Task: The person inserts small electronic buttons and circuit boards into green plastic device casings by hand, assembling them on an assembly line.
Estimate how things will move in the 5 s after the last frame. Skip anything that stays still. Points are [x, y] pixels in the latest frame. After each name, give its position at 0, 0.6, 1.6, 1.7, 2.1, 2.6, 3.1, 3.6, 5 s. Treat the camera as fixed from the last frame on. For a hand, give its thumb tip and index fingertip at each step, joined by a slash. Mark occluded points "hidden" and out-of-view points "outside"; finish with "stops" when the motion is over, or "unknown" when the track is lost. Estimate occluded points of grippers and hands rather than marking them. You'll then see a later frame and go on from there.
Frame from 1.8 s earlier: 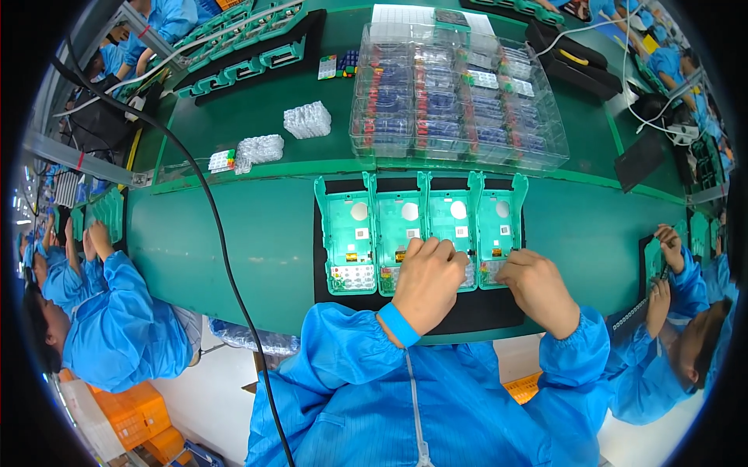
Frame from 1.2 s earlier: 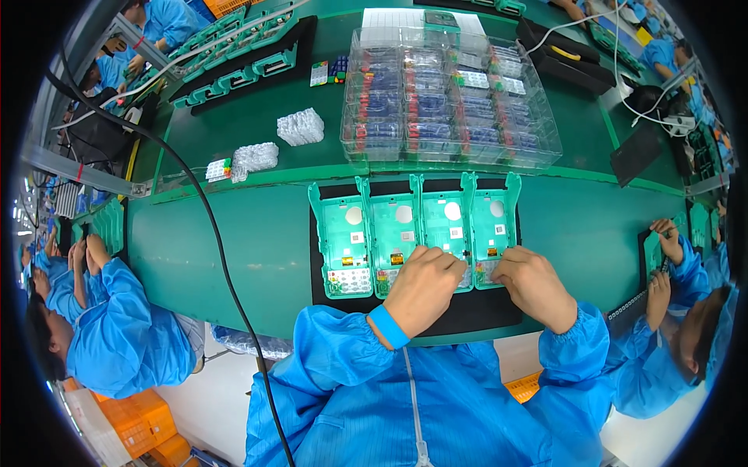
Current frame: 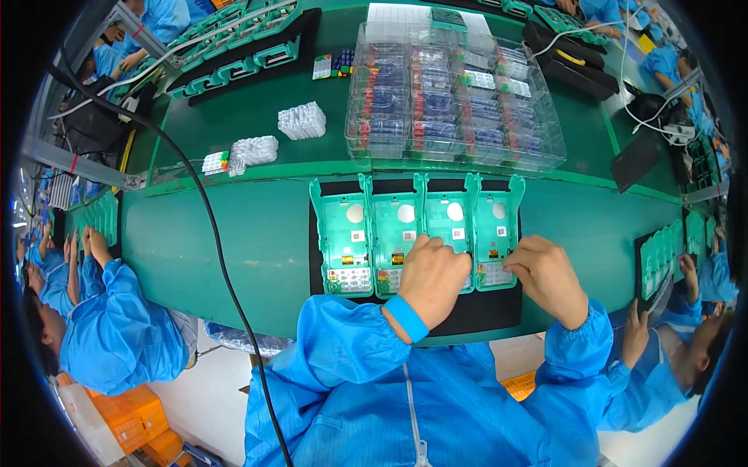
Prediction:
black tray with four green casings: [415, 252] [415, 252] [415, 254] [415, 255] [531, 252] [665, 266] stops
black tray with four green casings: [96, 219] [96, 219] [96, 219] [96, 219] [96, 219] [96, 219] [195, 295] [353, 264] [439, 247]
left hand: [447, 275]/[450, 278] [442, 275]/[447, 277] [338, 280]/[318, 243] [336, 279]/[318, 241] [472, 283]/[471, 236] [431, 385]/[435, 364] [244, 345]/[243, 361] [407, 367]/[404, 361] [360, 276]/[350, 243]
right hand: [513, 268]/[510, 268] [515, 279]/[511, 278] [468, 310]/[462, 280] [467, 314]/[463, 283] [558, 300]/[566, 285] [381, 303]/[366, 267] [308, 292]/[292, 240] [472, 246]/[486, 198] [527, 68]/[522, 46]

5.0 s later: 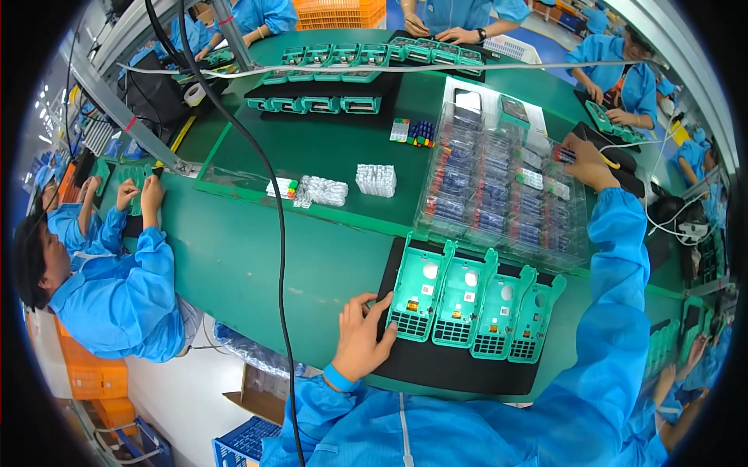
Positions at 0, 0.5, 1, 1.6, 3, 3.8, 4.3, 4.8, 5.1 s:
stack of keypads with colored buttons: [563, 154] [464, 323] [451, 334] [448, 357] [488, 364] [523, 348] [507, 352] hidden hidden
left hand: [391, 326]/[389, 296] [468, 333]/[468, 290] [414, 323]/[410, 315] [397, 334]/[413, 327] [448, 346]/[460, 339] [472, 365]/[486, 355] [361, 317]/[357, 318] stops
right hand: [569, 165]/[568, 145] [470, 340]/[464, 310] [456, 345]/[453, 322] [455, 364]/[453, 348] [499, 366]/[499, 355] [528, 361]/[522, 353] [450, 280]/[449, 272] [338, 192]/[334, 179] [340, 200]/[334, 183]

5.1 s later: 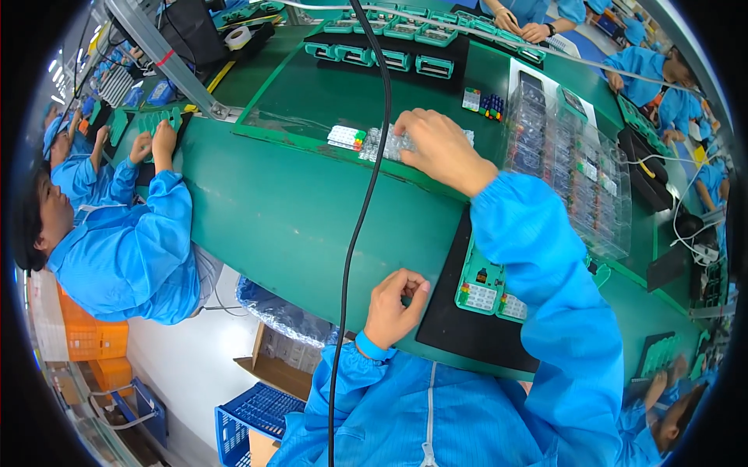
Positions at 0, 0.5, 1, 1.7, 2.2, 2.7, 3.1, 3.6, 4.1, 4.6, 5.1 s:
stack of translucent button membranes: [399, 146] [480, 292] [514, 305] [512, 320] [538, 323] [529, 345] [537, 345] [562, 330] stops
left hand: [425, 284]/[420, 284] [454, 280]/[456, 268] [465, 295]/[470, 280] [480, 291]/[486, 280] [504, 306]/[510, 300] [501, 307]/[502, 306] [504, 300]/[508, 303] [504, 299]/[505, 301] [501, 302]/[502, 302] stops
right hand: [411, 158]/[407, 139] [490, 308]/[493, 290] [515, 321]/[521, 302] [515, 338]/[521, 321] [539, 339]/[543, 312] [531, 360]/[537, 338] [539, 355]/[544, 332] [562, 344]/[565, 320] [561, 345]/[562, 318] [570, 334]/[568, 321] [566, 332]/[566, 324]

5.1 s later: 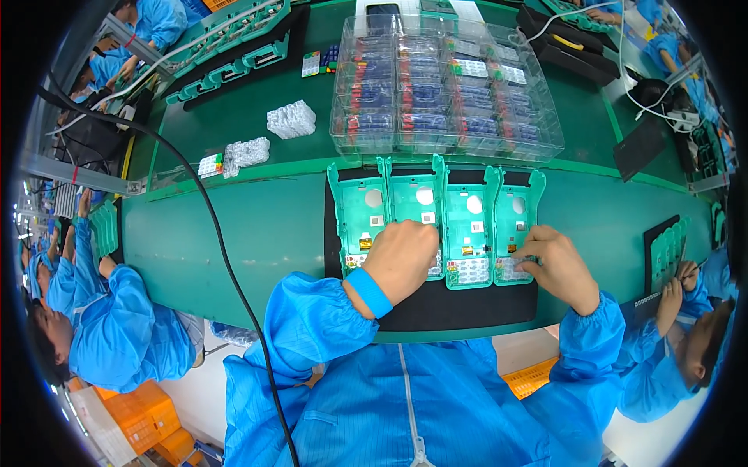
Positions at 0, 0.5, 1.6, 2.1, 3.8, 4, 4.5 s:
black tray with four green casings: [432, 239] [432, 239] [445, 247] [563, 257] [619, 243] [619, 243] hidden
left hand: [427, 261]/[425, 251] [419, 256]/[416, 256] [373, 269]/[354, 217] [505, 263]/[497, 218] [552, 296]/[563, 255] [493, 293]/[487, 286] [370, 291]/[362, 293]
right hand: [523, 267]/[518, 257] [526, 274]/[519, 270] [449, 298]/[449, 272] [571, 278]/[575, 272] [570, 268]/[575, 243] [559, 146]/[554, 123] [525, 93]/[519, 74]

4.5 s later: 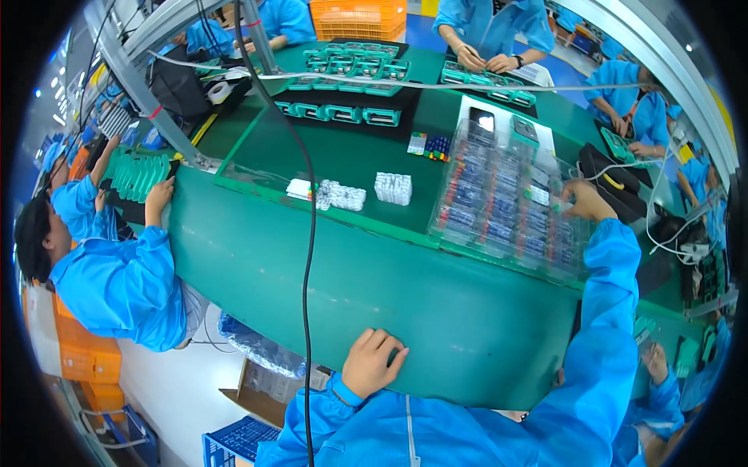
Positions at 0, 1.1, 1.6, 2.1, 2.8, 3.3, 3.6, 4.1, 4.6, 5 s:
black tray with four green casings: [138, 181] [138, 181] [250, 292] [299, 285] [442, 311] [459, 314] stops
stack of keypads with colored buttons: [566, 201] [544, 189] [545, 162] [547, 154] [449, 312] [445, 319] [440, 337] [472, 344] [485, 361] [489, 363]
left hand: [404, 350]/[397, 349] [396, 393]/[402, 378] [198, 276]/[176, 261] [245, 275]/[220, 267] [378, 313]/[363, 290] [400, 327]/[402, 320] [395, 338]/[409, 331] [401, 340]/[416, 333] [428, 349]/[438, 342] [436, 343]/[453, 337]
right hand: [567, 218]/[566, 201] [543, 195]/[544, 178] [550, 175]/[546, 154] [542, 163]/[545, 151] [465, 321]/[450, 293] [443, 334]/[440, 309] [449, 349]/[444, 330] [470, 357]/[469, 338] [490, 368]/[481, 351] [495, 371]/[490, 354]

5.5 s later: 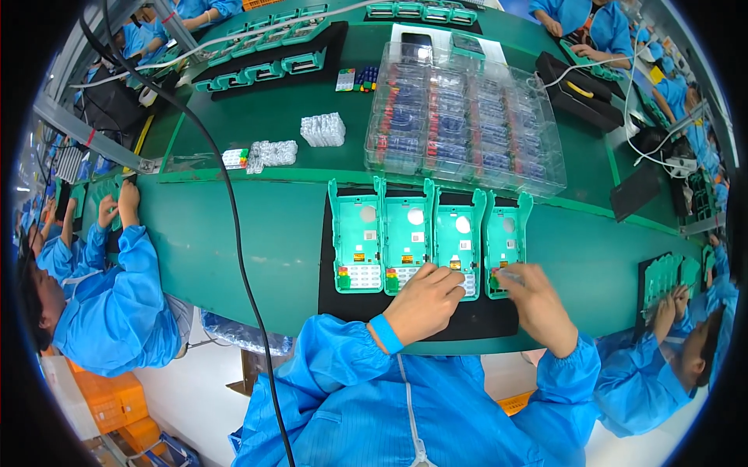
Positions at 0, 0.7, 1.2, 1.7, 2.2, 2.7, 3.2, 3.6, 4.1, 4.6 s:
stack of keypads with colored buttons: [504, 279] [503, 283] [500, 284] [489, 286] hidden hidden hidden hidden hidden hidden
stack of translucent button membranes: hidden hidden hidden [327, 131] [335, 129] [360, 272] [407, 273] [405, 283] [404, 300] [461, 283]
left hand: [447, 302]/[459, 293] [447, 300]/[460, 292] [443, 302]/[460, 291] [340, 274]/[331, 242] [353, 277]/[340, 249] [327, 273]/[322, 257] [366, 275]/[367, 259] [360, 278]/[360, 264] [353, 272]/[352, 273] [407, 280]/[407, 272]
right hand: [518, 296]/[504, 271] [520, 303]/[499, 286] [528, 300]/[511, 283] [454, 233]/[441, 219] [339, 133]/[336, 122] [385, 281]/[374, 265] [427, 288]/[427, 271] [424, 302]/[419, 286] [429, 314]/[409, 288] [479, 300]/[472, 269]

